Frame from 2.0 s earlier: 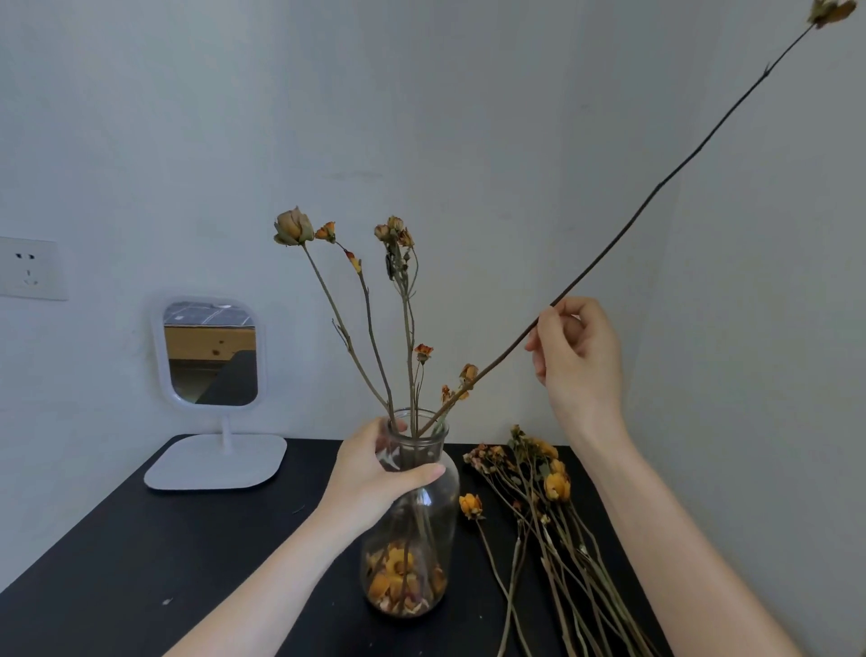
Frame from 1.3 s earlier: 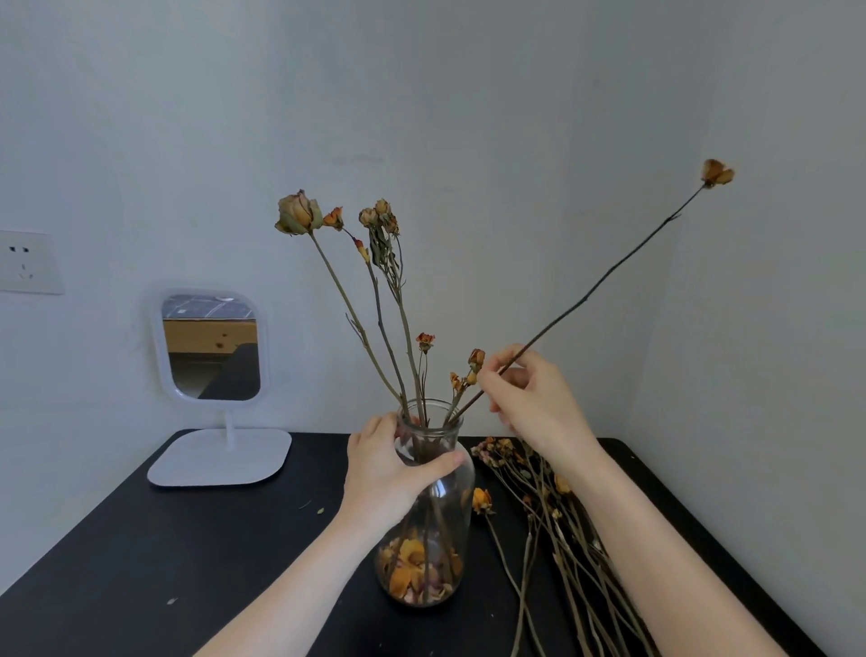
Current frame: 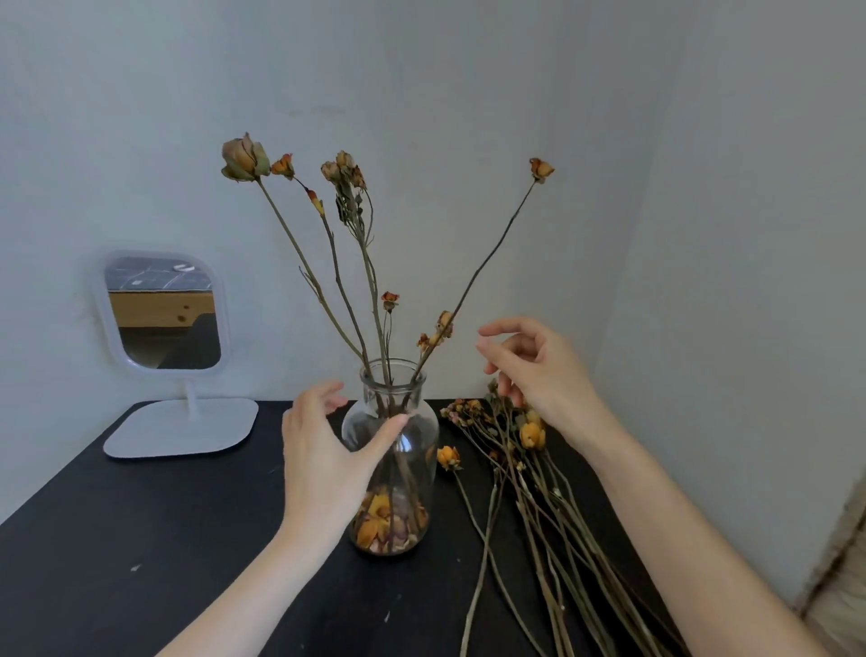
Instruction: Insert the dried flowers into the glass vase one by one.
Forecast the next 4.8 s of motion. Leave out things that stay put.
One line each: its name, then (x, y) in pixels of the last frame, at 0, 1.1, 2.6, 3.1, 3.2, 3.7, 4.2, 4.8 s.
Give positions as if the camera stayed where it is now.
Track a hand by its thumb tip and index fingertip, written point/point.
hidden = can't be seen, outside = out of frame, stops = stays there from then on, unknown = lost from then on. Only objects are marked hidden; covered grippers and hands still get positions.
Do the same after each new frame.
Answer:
dried stem with dark red bud: (490, 522) (492, 545) (485, 532) (482, 538) (489, 528) (474, 400) (344, 236) (401, 332)
branched leafy stem with pale buds: hidden (530, 510) (575, 477) (575, 465) (578, 453) (585, 372) (557, 369) (547, 377)
left hand: (403, 420)/(349, 375) (500, 515)/(488, 517) (488, 516)/(478, 542) (491, 518)/(483, 543) (497, 509)/(492, 526) (471, 428)/(474, 427) (343, 238)/(350, 241) (403, 322)/(403, 325)
right hand: (478, 339)/(476, 330) (521, 516)/(532, 517) (568, 459)/(567, 465) (567, 441)/(566, 447) (573, 427)/(569, 433) (580, 371)/(574, 379) (546, 371)/(543, 377) (537, 382)/(531, 386)

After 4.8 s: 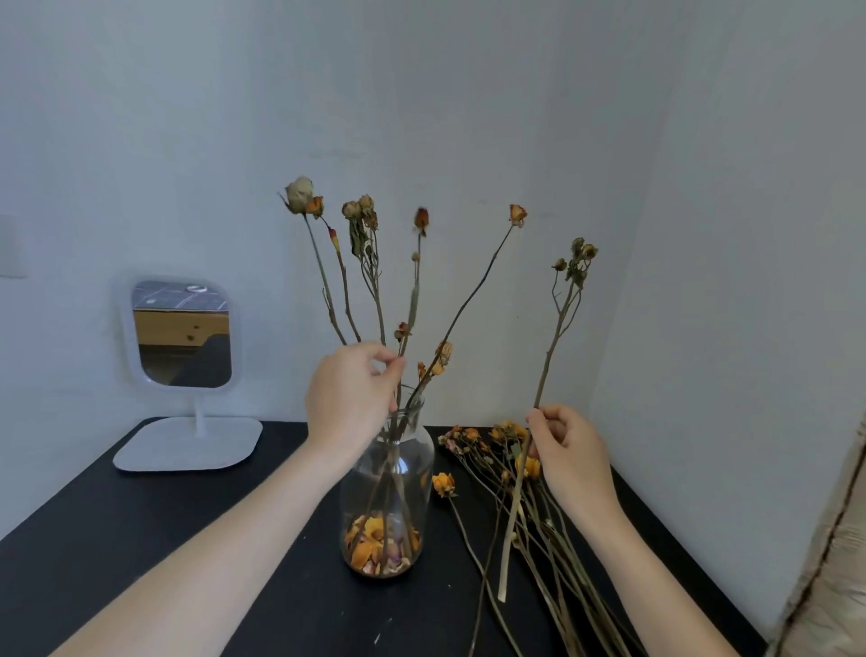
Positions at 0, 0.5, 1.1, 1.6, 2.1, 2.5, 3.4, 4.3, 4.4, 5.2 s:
clear glass vase: (387, 490) (387, 490) (396, 482) (402, 484) (403, 482) (402, 482) (402, 475) stops
dried stem with dark red bud: (401, 358) (404, 406) (415, 396) stops
branched leafy stem with pale buds: (537, 405) (538, 404) (574, 256) (518, 249) (470, 322) (452, 345) (451, 356) stops
thin dark stem with small reddish bloom: (487, 562) (487, 562) (487, 562) (487, 562) (487, 562) (487, 562) (487, 562) (487, 562) (516, 562) (588, 523)
left hand: (403, 349)/(403, 351) (396, 383)/(391, 387) (431, 430)/(400, 396) (441, 423)/(396, 397) (439, 422)/(394, 396) (438, 421)/(395, 395) (421, 510)/(406, 487) (472, 545)/(464, 559) stops
right hand: (527, 410)/(521, 413) (532, 409)/(523, 412) (524, 296)/(514, 303) (460, 321)/(457, 325) (446, 324)/(444, 331) (432, 349)/(433, 355) (513, 404)/(515, 399) (474, 529)/(496, 550) (480, 535)/(494, 556) (536, 492)/(536, 507)

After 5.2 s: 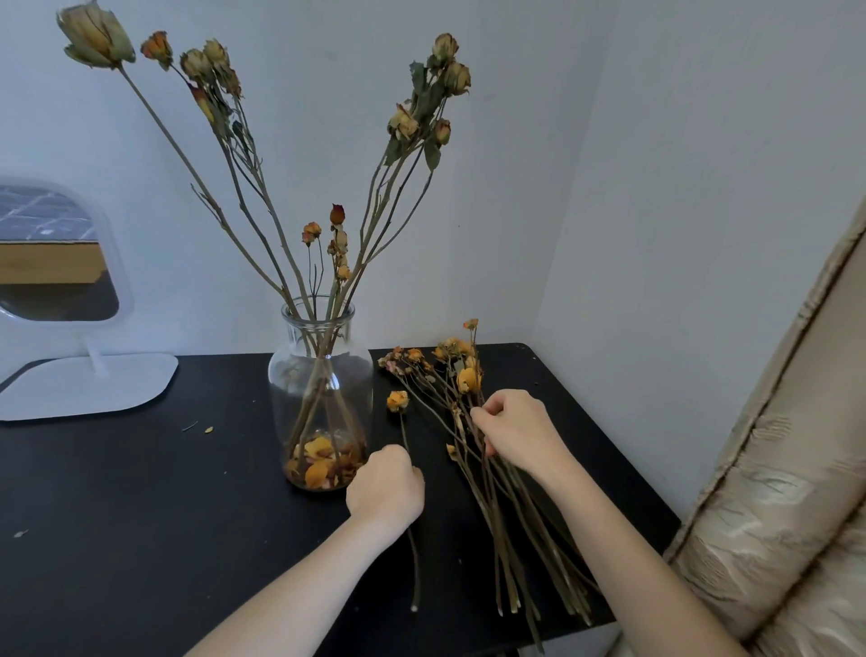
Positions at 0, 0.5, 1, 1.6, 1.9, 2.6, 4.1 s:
small yellow dried rose: (409, 499) (419, 449) (189, 168) (260, 224) (311, 287) (336, 333) (336, 333)
thin dark stem with small reddish bloom: (482, 440) (517, 374) (453, 369) (431, 359) (419, 362) (397, 234) (243, 281)
left hand: (410, 459)/(406, 475) (429, 423)/(430, 433) (242, 221)/(251, 236) (278, 228)/(284, 228) (314, 284)/(319, 288) (342, 352)/(305, 301) (365, 347)/(331, 318)
right hand: (471, 407)/(471, 421) (514, 344)/(508, 357) (470, 325)/(463, 335) (458, 325)/(452, 340) (449, 331)/(443, 346) (453, 261)/(439, 283) (321, 295)/(320, 306)

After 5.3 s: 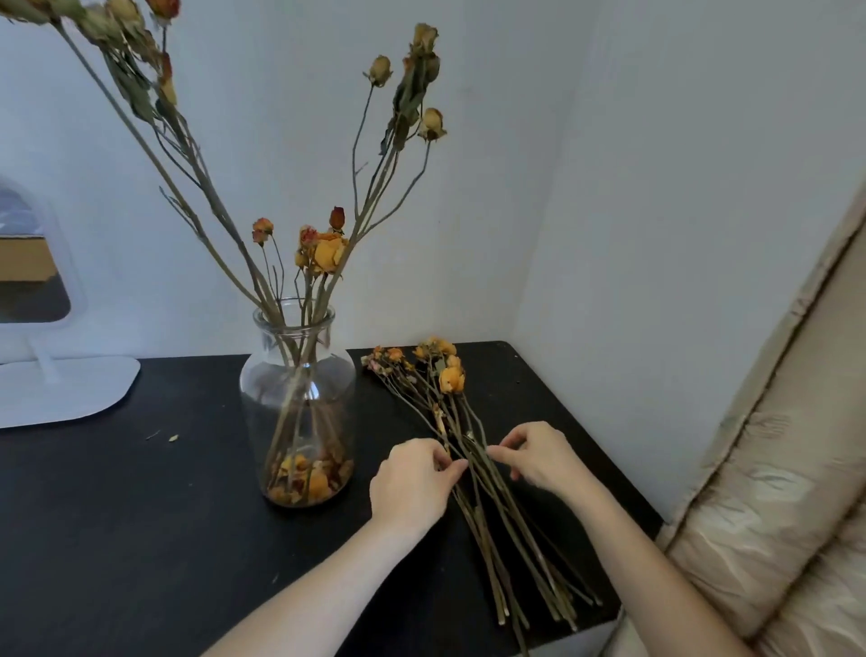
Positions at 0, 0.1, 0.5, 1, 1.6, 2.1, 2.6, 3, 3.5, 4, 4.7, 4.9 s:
large yellow dried rose: (472, 481) (472, 481) (470, 480) (467, 444) (403, 313) outside (208, 103) (289, 252) (307, 308) (328, 304) stops
peach-brown dried rose: (498, 474) (498, 474) (509, 473) (531, 443) (498, 385) (471, 366) (472, 367) (461, 374) (462, 371) (477, 226) (576, 57) (482, 99)
left hand: (469, 453)/(457, 466) (480, 462)/(463, 474) (475, 462)/(471, 482) (471, 410)/(476, 421) (407, 355)/(414, 354) (194, 66)/(214, 80) (231, 167)/(242, 165) (291, 257)/(296, 248) (293, 273)/(303, 281) (318, 359)/(285, 307) (346, 351)/(302, 317) (348, 344)/(278, 311)
right hand: (481, 448)/(492, 450) (477, 451)/(488, 456) (486, 445)/(490, 451) (514, 395)/(515, 404) (487, 336)/(489, 350) (462, 326)/(463, 338) (463, 333)/(461, 343) (450, 341)/(450, 354) (452, 343)/(450, 353) (457, 251)/(443, 261) (451, 169)/(428, 181) (393, 208)/(374, 219)

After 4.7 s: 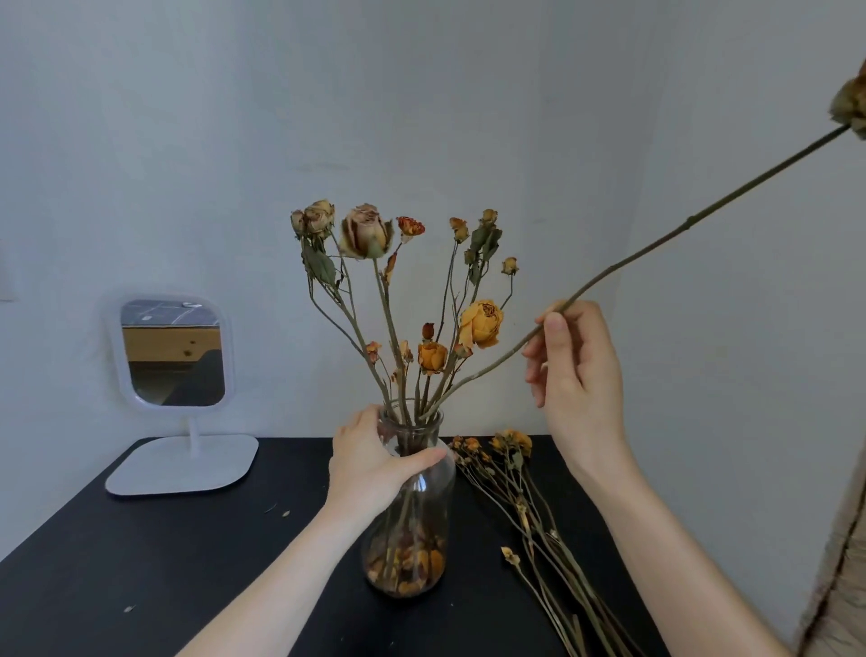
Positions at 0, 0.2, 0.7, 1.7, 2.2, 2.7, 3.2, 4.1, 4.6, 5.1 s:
peach-brown dried rose: (643, 252) (571, 270) (465, 359) (435, 371) (442, 379) stops
dried pink spray rose stem: hidden hidden hidden hidden hidden hidden (563, 552) (563, 532) (557, 517) (610, 440)
short thin stem with tiny buds: hidden hidden hidden hidden hidden hidden (599, 604) (612, 563) (621, 558) (635, 531)
left hand: (448, 446)/(407, 412) (448, 439)/(388, 407) (448, 438)/(386, 410) (446, 436)/(389, 409) (439, 462)/(380, 431) (540, 558)/(530, 569) (552, 543)/(546, 572) (552, 518)/(547, 524) (541, 495)/(543, 501) (586, 448)/(592, 452)
right hand: (547, 314)/(532, 325) (500, 338)/(487, 347) (440, 394)/(440, 393) (434, 364)/(434, 359) (483, 377)/(479, 372) (578, 531)/(579, 533) (555, 546)/(560, 552) (576, 520)/(577, 523) (587, 503)/(585, 508) (615, 466)/(611, 470)

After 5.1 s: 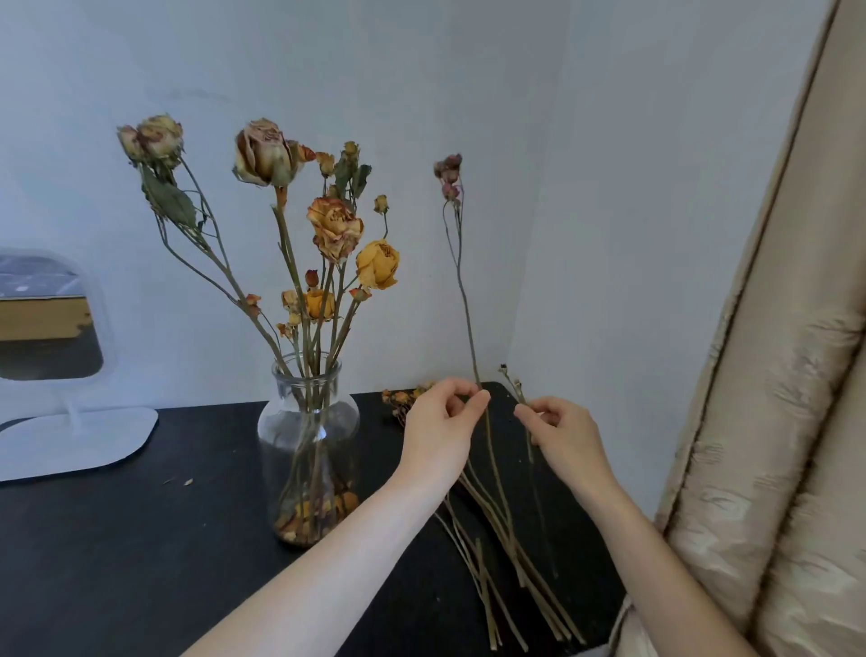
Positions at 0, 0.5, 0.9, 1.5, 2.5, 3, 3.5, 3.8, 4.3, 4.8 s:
clear glass vase: (310, 454) (310, 454) (310, 454) (310, 454) (310, 454) (310, 454) (308, 462) (316, 464) stops
dried pink spray rose stem: (475, 368) hidden hidden outside (243, 301) (230, 297) stops
short thin stem with tiny buds: (532, 461) (496, 432) (465, 420) (465, 420) (462, 425) (456, 417) (430, 344) (427, 316) (399, 314) (374, 323)
left hand: (483, 387)/(489, 391) (402, 387)/(410, 397) (174, 281)/(199, 299) (178, 198)/(190, 208) (298, 331)/(303, 328) (301, 387)/(259, 361) (339, 397)/(312, 361) (357, 395)/(325, 362) (343, 408)/(322, 369) (348, 413)/(320, 373)
right hand: (516, 403)/(513, 408) (492, 382)/(487, 387) (457, 374)/(452, 377) (455, 380)/(450, 384) (451, 391)/(447, 394) (445, 383)/(441, 388) (452, 313)/(435, 328) (464, 285)/(443, 300) (424, 294)/(403, 298) (376, 300)/(375, 312)

